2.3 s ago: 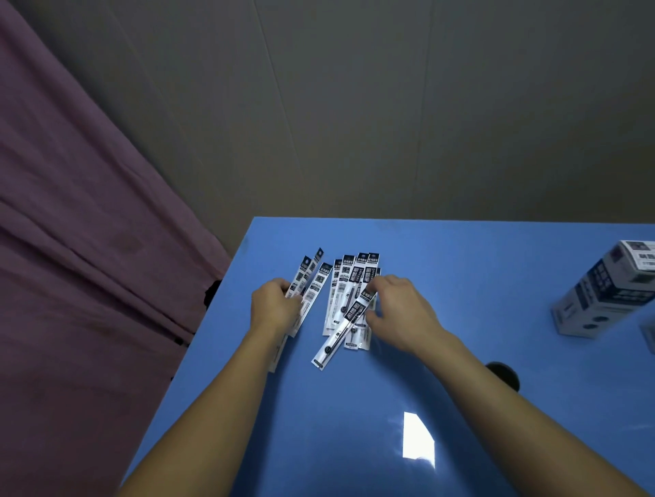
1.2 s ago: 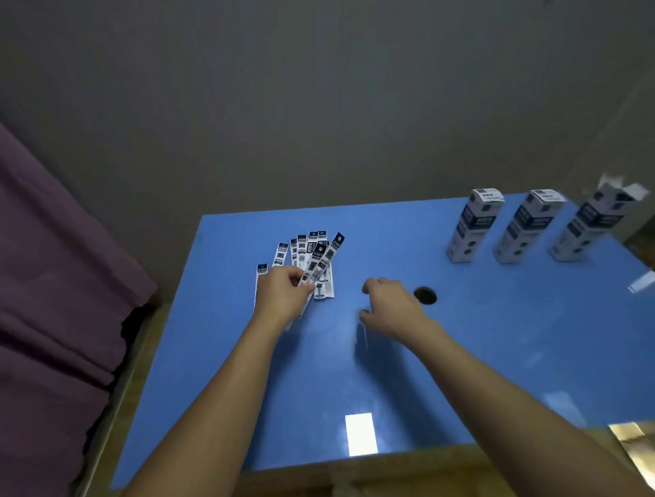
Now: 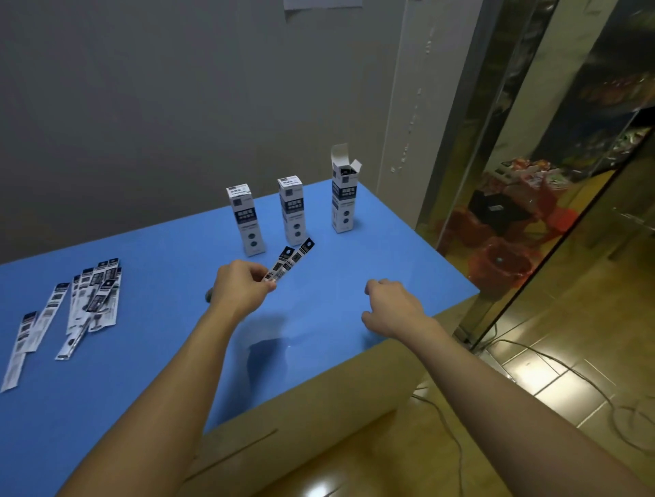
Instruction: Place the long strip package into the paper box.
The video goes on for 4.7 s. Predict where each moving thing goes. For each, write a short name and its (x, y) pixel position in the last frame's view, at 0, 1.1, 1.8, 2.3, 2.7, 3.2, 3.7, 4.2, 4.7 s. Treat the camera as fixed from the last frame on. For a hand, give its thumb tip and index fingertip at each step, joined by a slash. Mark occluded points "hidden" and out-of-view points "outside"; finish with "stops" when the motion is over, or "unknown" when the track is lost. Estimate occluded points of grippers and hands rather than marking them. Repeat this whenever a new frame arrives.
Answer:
pair of black-and-white strip packages: (280, 267) (325, 227) (324, 184) (341, 120) (344, 116) (345, 132) (343, 152) hidden hidden
open-top white and navy paper box: (344, 199) (344, 199) (345, 191) (342, 178) (344, 177) (343, 177) (343, 179) (345, 185) (347, 189)
left hand: (273, 282)/(273, 285) (320, 243)/(324, 236) (327, 196)/(328, 189) (346, 137)/(347, 118) (349, 133)/(349, 116) (351, 144)/(348, 137) (344, 163)/(346, 162) (327, 175)/(336, 163) (305, 228)/(310, 222)
right hand: (370, 309)/(371, 293) (362, 220)/(368, 204) (344, 199)/(341, 183) (342, 189)/(336, 169) (342, 191)/(336, 167) (340, 191)/(334, 169) (340, 193)/(335, 172) (341, 196)/(340, 181) (342, 198)/(343, 186)

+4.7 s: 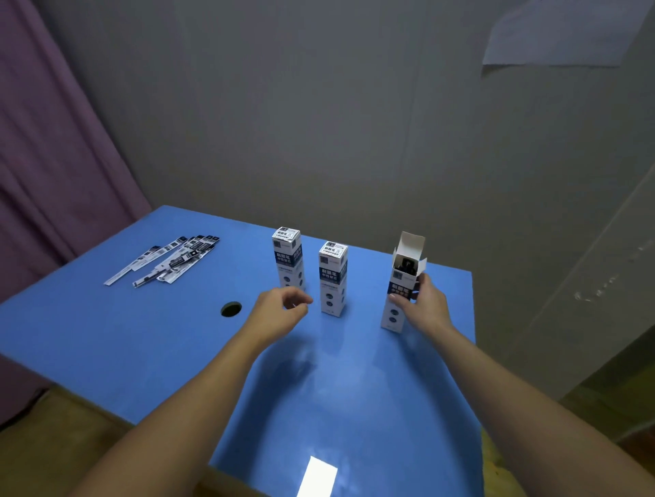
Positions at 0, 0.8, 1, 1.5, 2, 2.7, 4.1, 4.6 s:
pair of black-and-white strip packages: (145, 259) (145, 259) (145, 259) (145, 259) (145, 259) (153, 250) (154, 230) (204, 267)
left hand: (303, 305)/(312, 303) (149, 339)/(158, 327) (87, 352)/(97, 332) (30, 344)/(42, 328) (73, 288)/(84, 289) (146, 247)/(137, 254) (145, 232)/(148, 236) (193, 264)/(205, 267)
right hand: (392, 297)/(408, 284) (298, 337)/(302, 334) (234, 335)/(238, 327) (150, 313)/(159, 299) (168, 272)/(176, 262) (190, 249)/(203, 241) (195, 257)/(206, 249) (223, 299)/(244, 291)

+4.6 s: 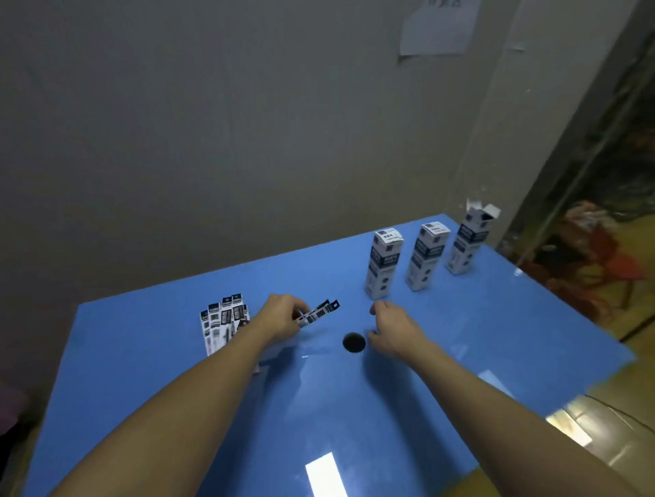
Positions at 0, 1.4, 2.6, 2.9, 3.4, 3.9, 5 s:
pair of black-and-white strip packages: (302, 321) (492, 316) (482, 270) (483, 245) (528, 181) (542, 184) hidden
open-top white and navy paper box: (470, 242) (470, 242) (468, 239) (474, 237) (504, 218) (505, 216) (498, 224)
left hand: (292, 325)/(308, 320) (493, 320)/(500, 312) (480, 280)/(484, 268) (481, 257)/(486, 247) (529, 191)/(528, 181) (542, 192)/(538, 184) (514, 219)/(515, 208)
right hand: (372, 329)/(375, 311) (582, 325)/(573, 308) (475, 248)/(466, 224) (478, 245)/(473, 232) (504, 233)/(502, 214) (507, 233)/(508, 217) (501, 240)/(496, 222)

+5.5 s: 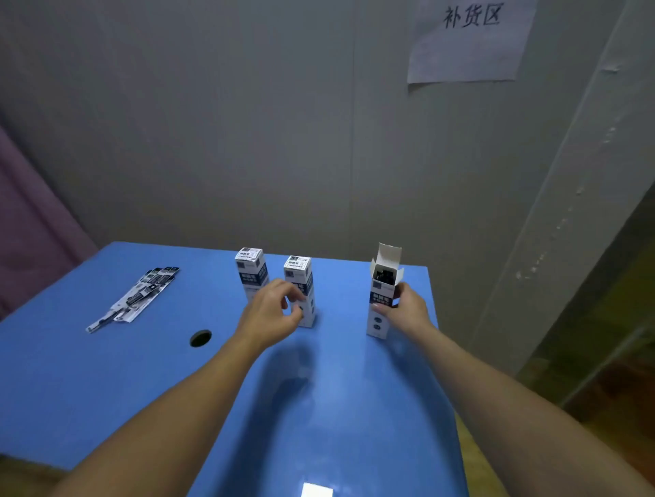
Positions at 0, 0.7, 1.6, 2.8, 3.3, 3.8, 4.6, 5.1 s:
pair of black-and-white strip packages: (120, 309) (120, 309) (120, 309) (120, 309) (128, 299) (136, 298) (122, 291) (139, 280)
left hand: (295, 308)/(300, 303) (216, 362)/(213, 353) outside (70, 321)/(72, 321) (123, 301)/(122, 292) (135, 293)/(131, 288) (119, 290)/(114, 294) (132, 284)/(124, 286)
right hand: (375, 307)/(388, 295) (375, 340)/(386, 340) (141, 406)/(151, 390) (147, 312)/(156, 303) (155, 304)/(165, 296) (158, 306)/(168, 296) (164, 302)/(174, 293) (178, 308)/(189, 301)

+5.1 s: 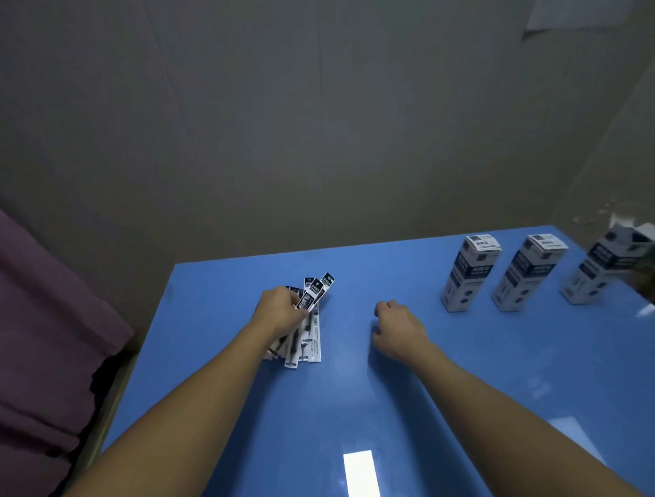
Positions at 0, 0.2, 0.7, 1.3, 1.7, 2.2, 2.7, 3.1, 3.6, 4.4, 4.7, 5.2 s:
pair of black-and-white strip packages: (306, 305) (343, 312) (472, 347) (593, 374) (611, 349) (603, 330) (608, 337) (625, 305) outside outside outside hidden
open-top white and navy paper box: (604, 263) (604, 263) (604, 263) (604, 263) (604, 263) (604, 263) (601, 264) (616, 257) (644, 240) (649, 240) (651, 245) (654, 253)
left hand: (304, 313)/(298, 318) (343, 318)/(332, 321) (475, 350)/(461, 353) (606, 377)/(596, 379) (622, 352)/(614, 354) (612, 330)/(608, 333) (615, 337)/(617, 343) (635, 310)/(631, 303) outside outside outside outside
right hand: (379, 327)/(381, 316) (418, 335)/(419, 322) (606, 402)/(607, 385) outside outside outside (619, 284)/(605, 248) (628, 274)/(626, 252) (652, 261)/outside (654, 264)/outside (654, 268)/outside outside

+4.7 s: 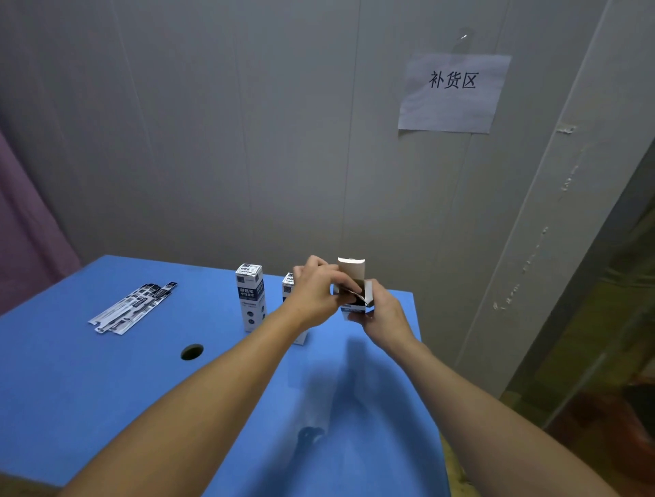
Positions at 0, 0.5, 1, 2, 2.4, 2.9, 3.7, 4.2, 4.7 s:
open-top white and navy paper box: (355, 295) (359, 304) (357, 315) (362, 320) (360, 329) stops
left hand: (355, 293)/(363, 288) (343, 296)/(363, 279) (323, 316)/(371, 289) (246, 369)/(259, 337) (174, 400)/(184, 368) (29, 431)/(37, 406) (42, 352)/(44, 342) (91, 308)/(94, 309) (121, 302)/(112, 302)
right hand: (353, 316)/(356, 296) (362, 322)/(361, 302) (359, 332)/(361, 312) (363, 337)/(376, 323) (353, 380)/(355, 373) (196, 383)/(202, 362) (153, 329)/(161, 318) (171, 314)/(179, 305) (177, 307)/(185, 298)

